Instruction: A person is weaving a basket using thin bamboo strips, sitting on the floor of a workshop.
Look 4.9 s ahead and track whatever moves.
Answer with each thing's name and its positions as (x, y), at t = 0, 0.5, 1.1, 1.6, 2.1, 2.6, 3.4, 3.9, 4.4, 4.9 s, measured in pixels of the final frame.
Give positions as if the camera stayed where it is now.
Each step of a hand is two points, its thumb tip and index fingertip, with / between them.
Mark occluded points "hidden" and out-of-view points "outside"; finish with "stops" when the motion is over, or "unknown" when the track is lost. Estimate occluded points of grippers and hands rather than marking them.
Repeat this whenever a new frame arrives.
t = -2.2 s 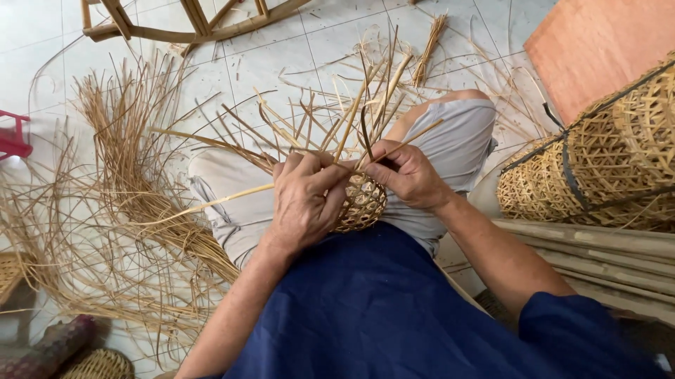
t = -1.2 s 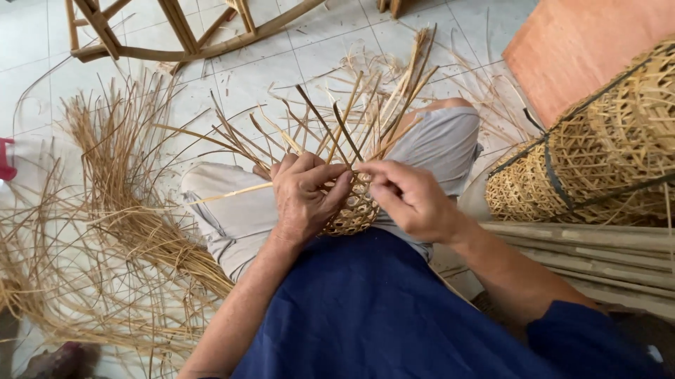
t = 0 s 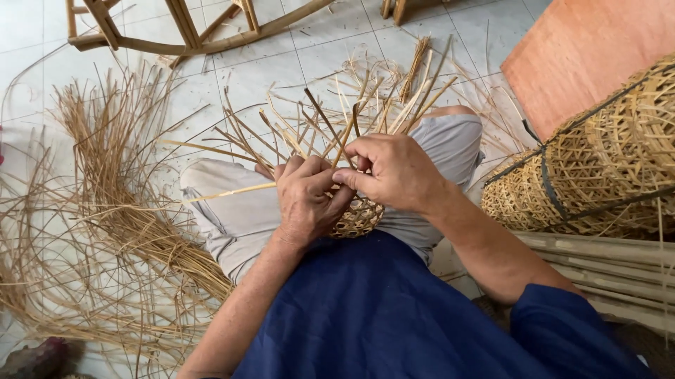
long bamboo weaving strip: (227, 193) (229, 192) (230, 196) (231, 192) (235, 187) (235, 185) (237, 187) (236, 201) (249, 300) (208, 285)
left hand: (349, 176)/(348, 183) (353, 175)/(352, 176) (350, 172)/(346, 172) (351, 186)/(347, 174) (357, 189)/(337, 178) (361, 193)/(341, 178) (359, 189)/(339, 175) (332, 217)/(328, 205) (337, 195)/(355, 186) (326, 178)/(339, 172)
right hand: (341, 168)/(343, 157) (366, 169)/(360, 169) (383, 183)/(378, 182) (365, 161)/(352, 166) (364, 172)/(360, 186) (363, 181)/(361, 186) (362, 178)/(357, 184) (354, 175)/(353, 181) (351, 180)/(353, 190) (361, 183)/(367, 187)

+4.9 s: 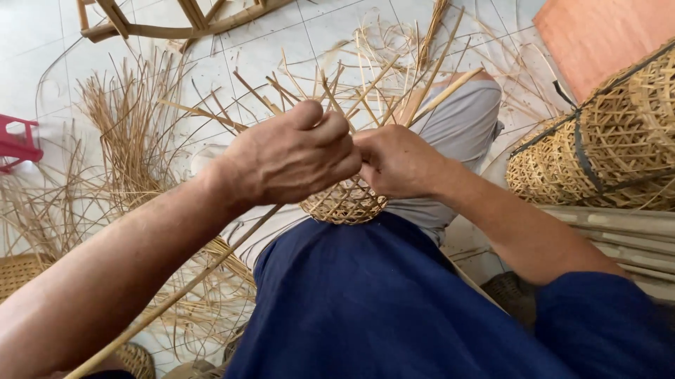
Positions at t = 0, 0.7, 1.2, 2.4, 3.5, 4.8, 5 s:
long bamboo weaving strip: (206, 274) (215, 280) (215, 271) (230, 265) (199, 270) (244, 192) (233, 201)
left hand: (317, 162)/(330, 155) (308, 172)/(318, 164) (295, 178)/(291, 169) (213, 88)/(210, 89) (316, 168)/(313, 166) (348, 186)/(337, 167) (351, 182)/(351, 155)
right hand: (358, 165)/(364, 168) (346, 174)/(349, 179) (351, 176)/(356, 179) (360, 173)/(349, 170) (345, 171)/(351, 174) (353, 180)/(354, 176) (358, 184)/(363, 185)

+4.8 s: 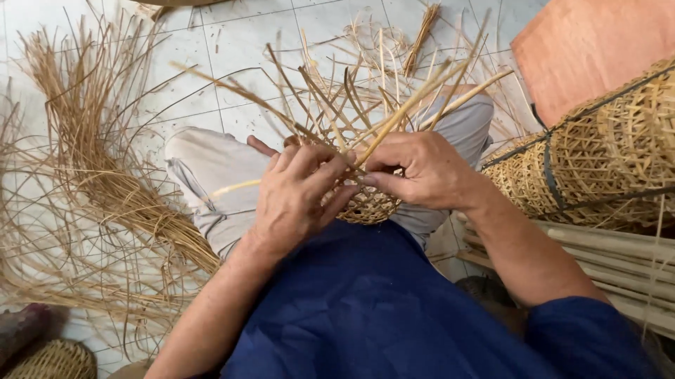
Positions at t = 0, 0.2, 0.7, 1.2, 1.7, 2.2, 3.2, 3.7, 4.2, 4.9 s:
small unfinished bamboo basket: (359, 189) (360, 193) (364, 190) (368, 191) (369, 191) (373, 192) (368, 189) (371, 186) (372, 190) (372, 193)
long bamboo weaving strip: (245, 184) (233, 192) (226, 166) (247, 172) (246, 204) (257, 182) (247, 189) (247, 190) (251, 187) (256, 174)
left hand: (355, 187)/(348, 166) (362, 183)/(364, 155) (363, 172)/(357, 169) (355, 164)/(375, 159) (355, 168)/(364, 169) (368, 174)/(367, 166) (367, 171)/(369, 164) (364, 170)/(368, 162) (367, 171)/(371, 166) (372, 170)/(370, 170)
right hand: (362, 181)/(362, 177) (366, 185)/(370, 187) (379, 174)/(379, 184) (372, 168)/(373, 174) (371, 167)/(372, 171) (381, 170)/(377, 177) (372, 154)/(368, 151) (397, 114)/(397, 107) (386, 159)/(374, 159) (384, 177)/(383, 171)

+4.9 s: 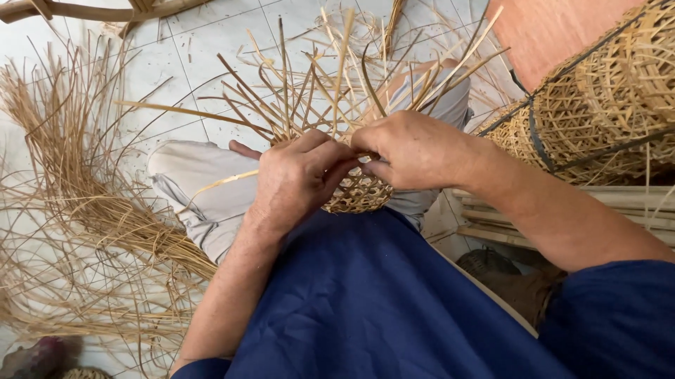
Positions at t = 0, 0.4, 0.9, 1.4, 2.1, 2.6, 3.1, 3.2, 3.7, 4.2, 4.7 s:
long bamboo weaving strip: (234, 178) (234, 179) (233, 177) (253, 179) (212, 265) (222, 293) (242, 201) (189, 225) (221, 192) (226, 165) (236, 178)
left hand: (351, 159)/(348, 158) (346, 157)/(345, 164) (352, 155)/(353, 144) (298, 185)/(300, 155) (307, 134)/(296, 145) (307, 176)/(298, 173) (323, 217)/(321, 213) (314, 181)/(313, 177) (353, 175)/(346, 144) (355, 169)/(344, 152) (356, 157)/(360, 155)
right hand: (363, 163)/(362, 158) (363, 173)/(362, 167) (357, 150)/(367, 165) (348, 150)/(361, 160) (341, 151)/(358, 159) (349, 140)/(360, 160) (347, 145)/(350, 161) (346, 153)/(346, 164) (360, 155)/(368, 161) (369, 161)/(368, 169) (372, 153)/(370, 162)

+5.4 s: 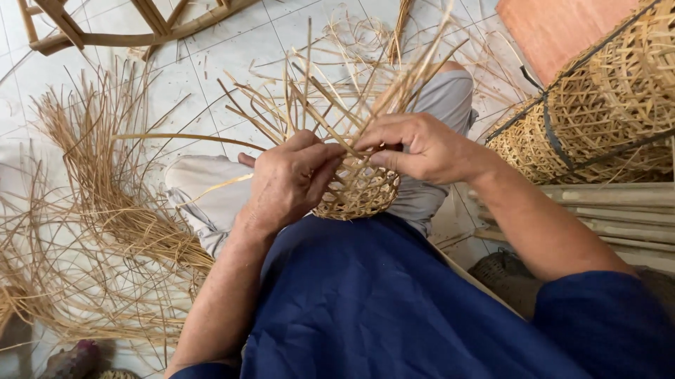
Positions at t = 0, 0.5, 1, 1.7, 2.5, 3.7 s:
small unfinished bamboo basket: (354, 184) (351, 191) (357, 187) (358, 185) (346, 190) (344, 194)
long bamboo weaving strip: (232, 181) (234, 186) (233, 191) (230, 192) (229, 193) (223, 193)
left hand: (339, 159)/(343, 153) (344, 159)/(347, 160) (342, 165)/(337, 170) (341, 165)/(348, 158) (337, 163)/(342, 159) (322, 172)/(326, 166)
right hand: (368, 158)/(351, 152) (358, 150)/(339, 130) (338, 136)/(335, 135) (383, 144)/(387, 140) (351, 165)/(341, 157) (351, 189)/(341, 159)

